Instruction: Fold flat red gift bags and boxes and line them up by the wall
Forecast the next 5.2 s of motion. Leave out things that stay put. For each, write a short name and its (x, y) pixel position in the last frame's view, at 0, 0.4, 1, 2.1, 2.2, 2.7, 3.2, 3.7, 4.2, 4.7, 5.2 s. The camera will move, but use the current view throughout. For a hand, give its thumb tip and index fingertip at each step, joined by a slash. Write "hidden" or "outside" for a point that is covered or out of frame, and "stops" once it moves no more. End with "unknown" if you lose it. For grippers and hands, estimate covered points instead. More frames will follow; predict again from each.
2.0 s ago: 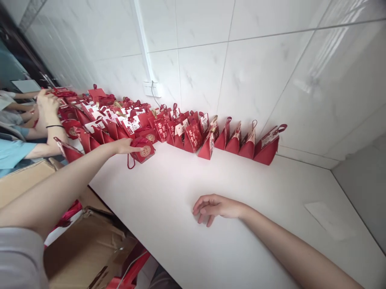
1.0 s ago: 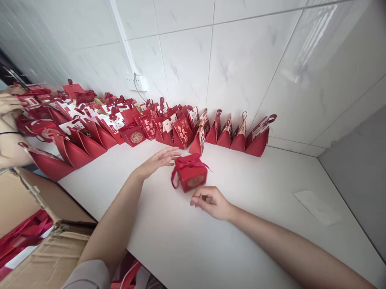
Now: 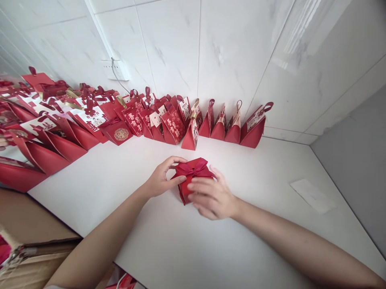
red gift box with ribbon bow and gold emblem: (193, 180) (195, 181) (193, 187) (193, 189) (193, 189) (197, 193) (198, 179) (197, 178) (198, 177) (196, 186) (195, 188)
left hand: (185, 176)/(187, 162) (181, 168)/(179, 161) (182, 180)/(187, 173) (183, 179)/(174, 186) (181, 182)/(172, 190) (180, 212)/(175, 224) (183, 179)/(183, 193) (184, 183)/(184, 193) (181, 189)/(178, 199) (175, 203)/(168, 214) (190, 175)/(187, 162)
right hand: (197, 199)/(190, 198) (206, 162)/(210, 169) (210, 201)/(218, 200) (203, 180)/(205, 189) (202, 181)/(207, 189) (202, 173)/(204, 182) (205, 163)/(209, 176) (205, 160)/(208, 171) (207, 160)/(217, 174) (205, 163)/(198, 172) (203, 171)/(210, 180)

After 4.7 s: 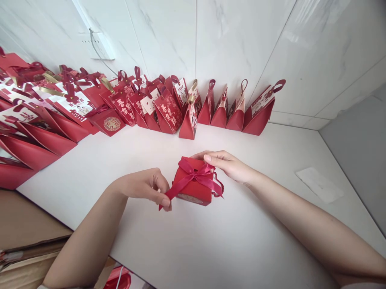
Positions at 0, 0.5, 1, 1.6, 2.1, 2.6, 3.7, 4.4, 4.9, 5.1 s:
red gift box with ribbon bow and gold emblem: (194, 181) (193, 183) (194, 184) (187, 184) (186, 184) (182, 185) stops
left hand: (170, 201)/(163, 212) (187, 169)/(184, 154) (194, 191)/(186, 171) (191, 193)/(178, 180) (180, 174)/(171, 180) (176, 168)/(170, 180) (179, 164)/(167, 179) (179, 163)/(175, 179) (180, 162)/(184, 175) (179, 161)/(183, 175)
right hand: (204, 155)/(196, 166) (201, 165)/(210, 174) (206, 154)/(211, 161) (207, 190)/(213, 196) (199, 183)/(208, 188) (199, 194)/(206, 196) (202, 188)/(192, 188) (200, 180)/(190, 186) (193, 185)/(190, 186) (193, 183)/(190, 186)

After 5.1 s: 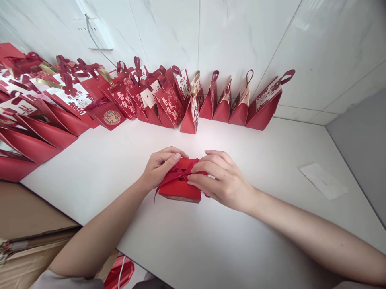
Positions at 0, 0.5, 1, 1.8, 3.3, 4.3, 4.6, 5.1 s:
red gift box with ribbon bow and gold emblem: (181, 181) (182, 181) (182, 180) (188, 175) (185, 178) (181, 182) (180, 182) (181, 173)
left hand: (181, 155)/(185, 169) (181, 156)/(181, 172) (180, 155)/(185, 167) (181, 152)/(189, 160) (176, 148)/(186, 159) (183, 177)/(176, 167) (183, 178)/(182, 172) (181, 166)/(175, 162)
right hand: (195, 178)/(191, 180) (199, 177)/(194, 183) (201, 177)/(199, 182) (186, 217)/(189, 207) (184, 214)/(183, 214) (199, 167)/(193, 163) (195, 170)/(203, 176) (195, 194)/(209, 211)

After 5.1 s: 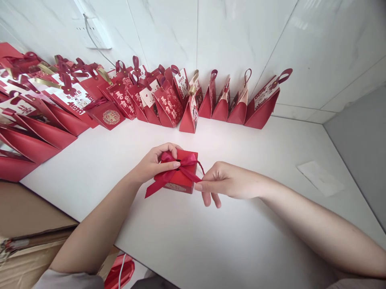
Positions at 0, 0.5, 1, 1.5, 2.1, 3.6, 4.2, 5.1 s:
red gift box with ribbon bow and gold emblem: (180, 171) (179, 173) (180, 163) (180, 149) (191, 157) (188, 173) (187, 172) (185, 175)
left hand: (180, 164)/(174, 160) (174, 189)/(177, 137) (172, 184)/(183, 148) (176, 164)/(170, 131) (158, 158)/(170, 141) (180, 155)/(171, 170) (181, 154)/(176, 169) (178, 152)/(184, 164)
right hand: (194, 191)/(207, 208) (187, 212)/(186, 220) (200, 200)/(204, 208) (210, 152)/(206, 138) (199, 171)/(202, 135) (194, 176)/(197, 167) (201, 165)/(196, 170) (195, 176)/(202, 174)

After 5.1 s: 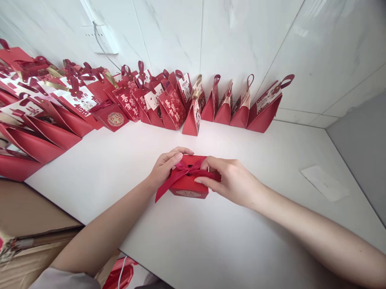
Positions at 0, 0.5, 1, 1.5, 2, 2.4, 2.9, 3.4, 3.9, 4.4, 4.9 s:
red gift box with ribbon bow and gold emblem: (189, 177) (190, 176) (189, 177) (189, 179) (189, 179) (188, 178) (187, 178) (192, 169) (193, 155) (188, 154) (189, 156)
left hand: (182, 154)/(188, 166) (182, 154)/(178, 171) (184, 155)/(180, 170) (190, 179)/(179, 171) (189, 181)/(180, 171) (188, 180)/(179, 169) (186, 180)/(184, 163) (181, 189)/(189, 148) (184, 169)/(181, 138) stops
right hand: (199, 178)/(206, 176) (214, 172)/(211, 186) (216, 181)/(219, 194) (209, 158)/(203, 156) (202, 164)/(204, 165) (201, 167)/(208, 175) (201, 166)/(206, 171) (200, 179)/(198, 141) (201, 163)/(204, 137) (196, 176)/(206, 134) (201, 173)/(205, 136)

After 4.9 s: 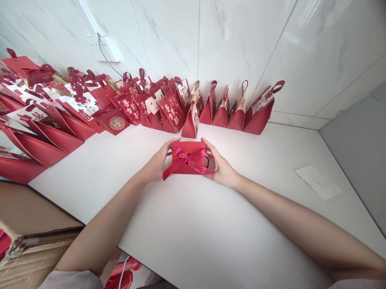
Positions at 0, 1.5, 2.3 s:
red gift box with ribbon bow and gold emblem: (188, 157) (191, 147) (190, 147)
left hand: (182, 172)/(180, 140) (183, 158)/(182, 145) (181, 158)/(182, 145)
right hand: (199, 174)/(203, 139) (204, 154)/(198, 148) (203, 154)/(198, 148)

